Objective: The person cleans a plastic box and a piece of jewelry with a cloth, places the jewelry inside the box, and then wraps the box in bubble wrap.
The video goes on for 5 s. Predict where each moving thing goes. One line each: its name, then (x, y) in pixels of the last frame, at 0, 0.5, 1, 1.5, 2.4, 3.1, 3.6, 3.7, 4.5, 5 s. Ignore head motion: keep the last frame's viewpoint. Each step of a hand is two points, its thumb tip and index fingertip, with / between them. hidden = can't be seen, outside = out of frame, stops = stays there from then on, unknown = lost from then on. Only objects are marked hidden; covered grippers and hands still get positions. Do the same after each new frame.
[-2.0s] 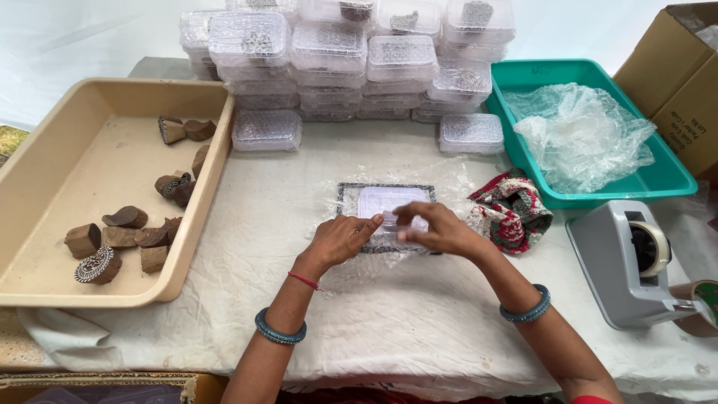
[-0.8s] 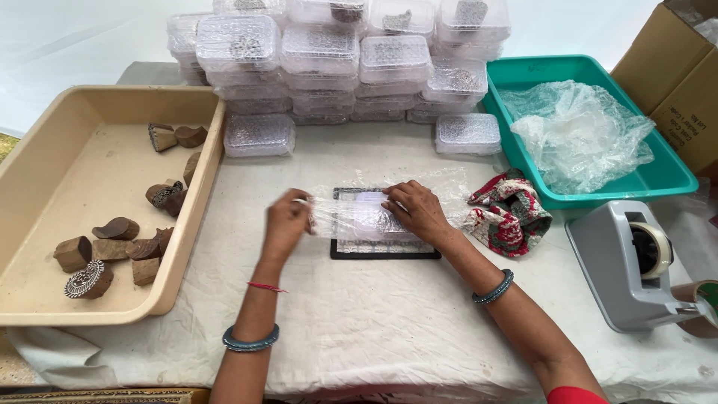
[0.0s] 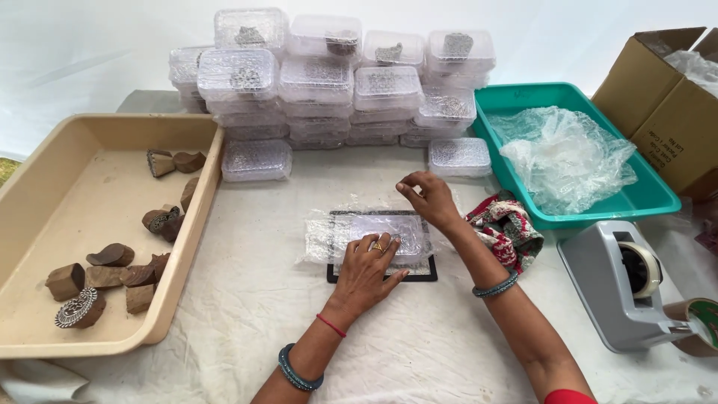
left hand: (407, 271)/(396, 239) (407, 271)/(395, 237) (394, 269)/(395, 237) (397, 269)/(392, 238) (395, 288)/(375, 259) (382, 274)/(379, 251) (382, 261)/(378, 249) (382, 261)/(378, 248) (380, 256)/(368, 226) (380, 241)/(370, 230)
right hand: (397, 187)/(403, 188) (380, 204)/(383, 202) (396, 211)/(393, 205) (378, 209)/(374, 189) (391, 264)/(370, 215) (389, 237)/(379, 207) (377, 220)/(381, 218) (378, 221)/(382, 219) (393, 244)/(392, 232) (399, 243)/(402, 240)

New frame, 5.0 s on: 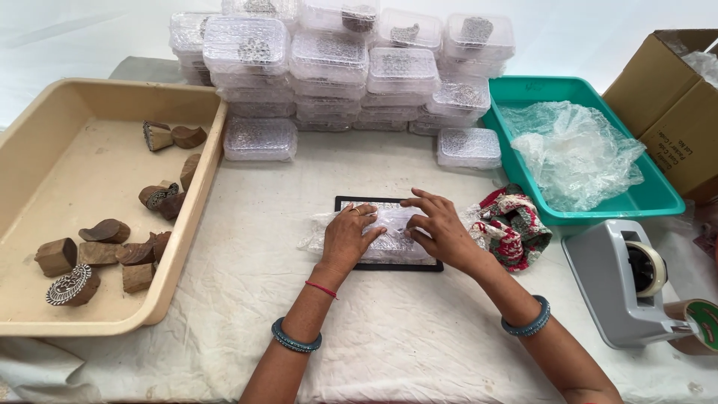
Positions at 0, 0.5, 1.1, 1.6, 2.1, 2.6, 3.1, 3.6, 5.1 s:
left hand: (386, 232)/(376, 219) (381, 220)/(373, 214) (367, 208)/(356, 210) (366, 223)/(359, 212) (386, 227)/(387, 210) (387, 225)/(389, 219) (385, 232)/(396, 227) (386, 228)/(399, 217) (391, 226)/(384, 196)
right hand: (407, 234)/(410, 232) (402, 232)/(402, 226) (385, 226)/(393, 225) (385, 226)/(392, 226) (389, 225)/(393, 220) (412, 238)/(413, 217) (407, 223)/(411, 218) (405, 218)/(409, 213) (400, 226)/(402, 223)

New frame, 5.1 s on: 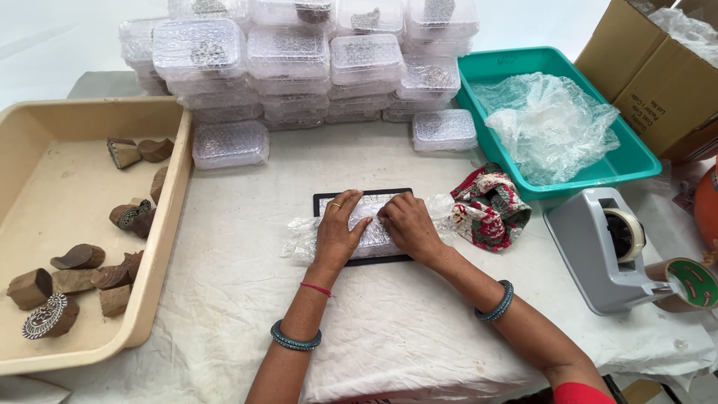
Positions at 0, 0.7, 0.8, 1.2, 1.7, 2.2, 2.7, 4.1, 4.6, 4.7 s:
strip of clear tape: hidden hidden hidden hidden hidden hidden (650, 267) (464, 250) (375, 230) (376, 231)
left hand: (372, 221)/(361, 191) (370, 220)/(368, 214) (370, 221)/(368, 218) (371, 235)/(369, 220) (366, 242)/(361, 220) (366, 246)/(363, 223) (369, 248)/(363, 225) (374, 243)/(366, 219) (381, 246)/(371, 223) (383, 249)/(374, 224)
right hand: (381, 220)/(383, 216) (383, 231)/(380, 223) (383, 234)/(380, 228) (392, 243)/(379, 229) (543, 260)/(544, 255) (658, 269)/(647, 272) (665, 271)/(657, 275) (467, 261)/(471, 259) (377, 237)/(388, 231) (380, 232)/(386, 227)

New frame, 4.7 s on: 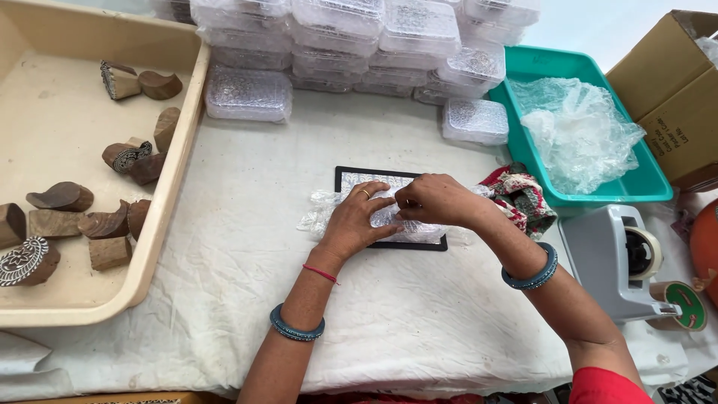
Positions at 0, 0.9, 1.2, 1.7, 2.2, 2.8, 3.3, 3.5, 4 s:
left hand: (402, 233)/(395, 206) (397, 220)/(394, 210) (398, 221)/(394, 211) (398, 222)/(394, 213) (369, 188)/(363, 166) (333, 219)/(325, 201) (323, 202)/(331, 179) (321, 184)/(326, 182) (346, 204)/(333, 167)
right hand: (403, 215)/(409, 211) (414, 206)/(408, 196) (410, 199)/(412, 194) (419, 198)/(438, 179) (415, 208)/(409, 192) (379, 221)/(371, 199) (368, 215)/(365, 207) (364, 217)/(363, 212) (359, 242)/(361, 218)

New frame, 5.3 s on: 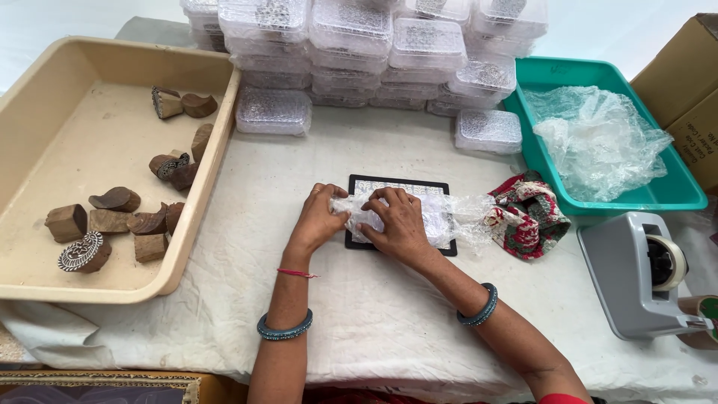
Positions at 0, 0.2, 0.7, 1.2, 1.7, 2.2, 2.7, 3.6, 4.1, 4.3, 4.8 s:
left hand: (349, 215)/(346, 194) (353, 206)/(349, 193) (357, 202)/(351, 179) (371, 194)/(370, 169) (396, 174)/(374, 162) (369, 200)/(369, 190) (388, 217)/(390, 194) (393, 221)/(396, 201) stops
right hand: (361, 226)/(365, 209) (364, 223)/(369, 212) (367, 232)/(367, 216) (385, 224)/(387, 197) (396, 217)/(402, 180) (402, 208)/(405, 211) (403, 227)/(399, 204) (458, 247)/(461, 223) (451, 217)/(455, 214) (450, 218)/(451, 212) (444, 221)/(447, 217)

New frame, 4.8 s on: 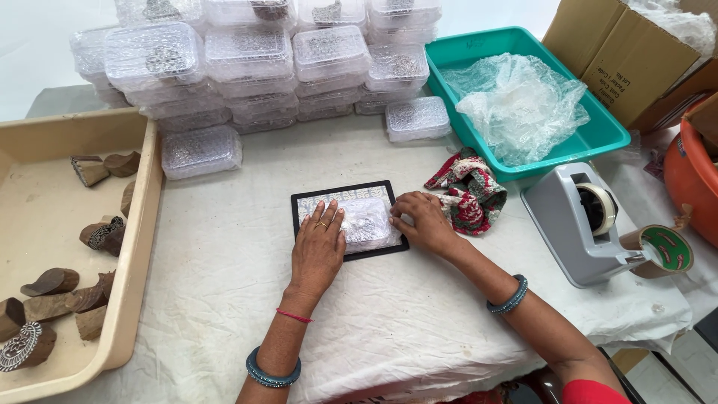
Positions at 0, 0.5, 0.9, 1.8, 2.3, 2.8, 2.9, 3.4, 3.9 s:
left hand: (343, 232)/(341, 212) (342, 232)/(340, 211) (343, 233)/(341, 212) (352, 230)/(345, 206) (342, 229)/(370, 206) (342, 232)/(367, 211) stops
right hand: (392, 221)/(395, 216) (392, 225)/(406, 204) (399, 222)/(395, 188) (373, 223)/(376, 209) (376, 219)/(377, 213) (402, 212)/(404, 190) (405, 236)/(404, 214) (429, 213)/(426, 208) (423, 240)/(418, 211)

